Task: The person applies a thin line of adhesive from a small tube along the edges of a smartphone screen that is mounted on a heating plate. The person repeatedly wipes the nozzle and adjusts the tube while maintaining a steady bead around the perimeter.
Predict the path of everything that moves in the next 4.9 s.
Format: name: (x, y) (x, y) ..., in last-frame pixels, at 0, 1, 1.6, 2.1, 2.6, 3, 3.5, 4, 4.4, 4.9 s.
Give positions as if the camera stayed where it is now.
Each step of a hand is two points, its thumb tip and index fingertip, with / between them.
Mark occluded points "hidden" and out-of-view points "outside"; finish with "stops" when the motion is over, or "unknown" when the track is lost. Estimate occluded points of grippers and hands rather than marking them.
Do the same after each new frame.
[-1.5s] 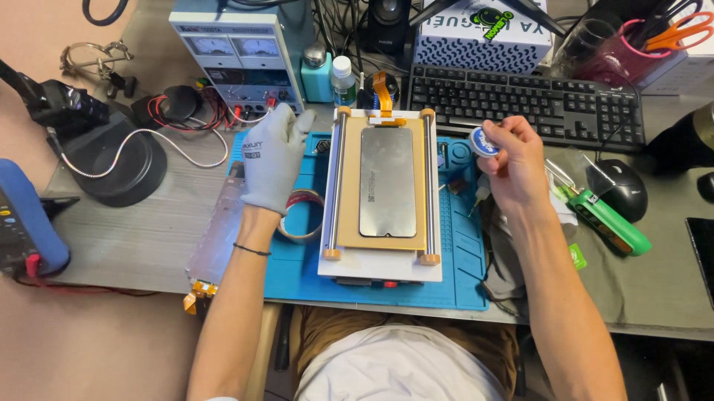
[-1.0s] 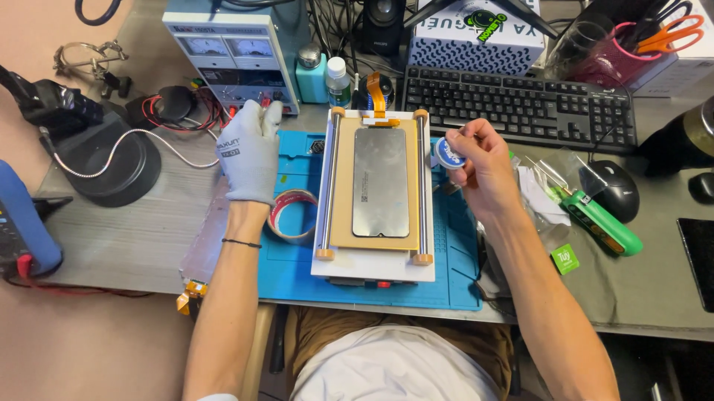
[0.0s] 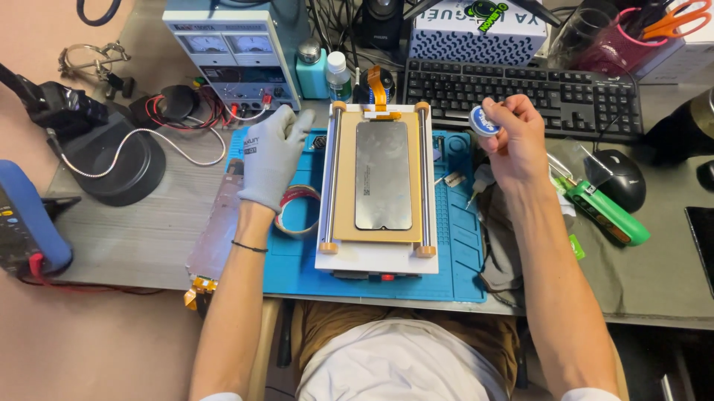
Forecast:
small wire spool with blue and white label: (483, 121) (475, 130) (441, 147) (460, 132) (493, 117) (511, 112) (515, 114) (520, 116) (513, 120) (498, 127)
left hand: (310, 115)/(295, 139) (293, 103)/(276, 129) (256, 101)/(248, 127) (279, 115)/(272, 136) (315, 123)/(301, 145) (336, 122)/(318, 148) (337, 121)/(320, 148) (335, 123)/(319, 149) (327, 124)/(312, 137) (303, 124)/(297, 133)
right hand: (485, 99)/(503, 108) (475, 104)/(493, 113) (438, 125)/(457, 130) (460, 111)/(479, 119) (495, 96)/(515, 110) (517, 91)/(535, 105) (524, 91)/(534, 102) (532, 91)/(528, 100) (520, 95)/(527, 105) (495, 100)/(509, 104)

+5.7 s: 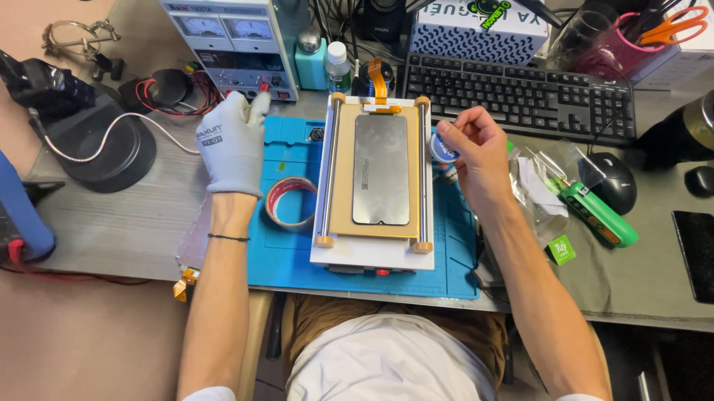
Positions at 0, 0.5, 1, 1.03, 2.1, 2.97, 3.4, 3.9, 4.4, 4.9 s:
small wire spool with blue and white label: (444, 148) (444, 141) (463, 131) (464, 131) (503, 116) (509, 118) (490, 124) (476, 131) (461, 139) (447, 145)
left hand: (264, 98)/(251, 120) (267, 101)/(253, 122) (287, 105)/(273, 127) (288, 106)/(274, 127) (328, 111)/(309, 136) (335, 103)/(315, 125) (308, 93)/(292, 119) (292, 97)/(282, 121) (274, 90)/(271, 118) (260, 91)/(260, 117)
right hand: (439, 122)/(453, 127) (445, 115)/(459, 120) (466, 105)/(482, 115) (467, 105)/(483, 115) (509, 90)/(524, 103) (513, 93)/(527, 108) (493, 98)/(507, 111) (477, 103)/(490, 112) (459, 113)/(471, 120) (446, 122)/(457, 124)

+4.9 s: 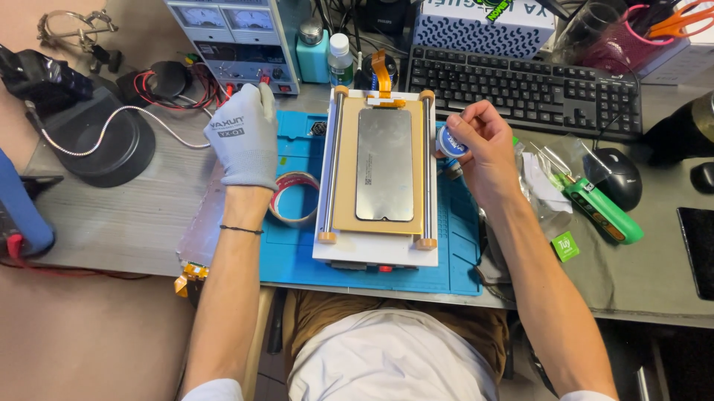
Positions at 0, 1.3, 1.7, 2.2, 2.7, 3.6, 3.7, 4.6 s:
small wire spool with blue and white label: (451, 141) (466, 126) (476, 122) (486, 118) (499, 113) (517, 109) (520, 108) (497, 120)
left hand: (260, 85)/(259, 112) (276, 88)/(275, 116) (285, 90)/(283, 120) (299, 93)/(295, 125) (315, 99)/(304, 126) (331, 100)/(319, 130) (333, 99)/(322, 129) (307, 79)/(317, 104)
right hand: (450, 118)/(461, 120) (471, 102)/(486, 109) (481, 99)/(497, 105) (492, 95)/(507, 102) (506, 91)/(518, 102) (526, 87)/(539, 101) (529, 87)/(541, 100) (500, 94)/(513, 107)

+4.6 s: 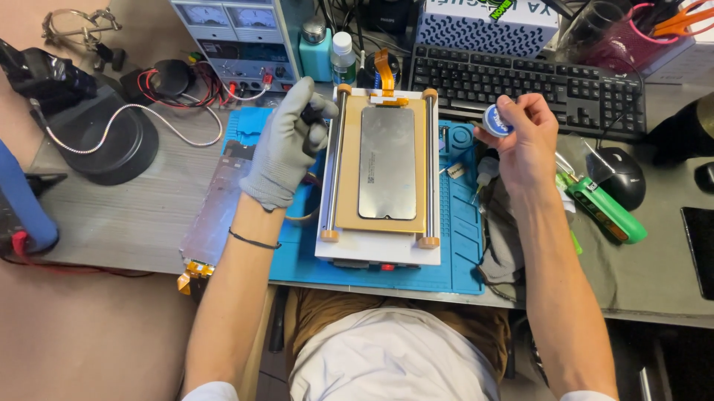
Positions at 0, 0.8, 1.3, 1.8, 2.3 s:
small wire spool with blue and white label: (498, 121) (496, 122) (493, 123) (487, 125) (475, 128)
left hand: (308, 79)/(317, 105) (339, 107)/(325, 106) (348, 111)/(318, 128) (335, 108)/(317, 125) (327, 105)/(306, 126)
right hand: (501, 95)/(514, 108) (500, 97)/(512, 108) (497, 97)/(510, 106) (489, 100)/(501, 108) (476, 103)/(491, 111)

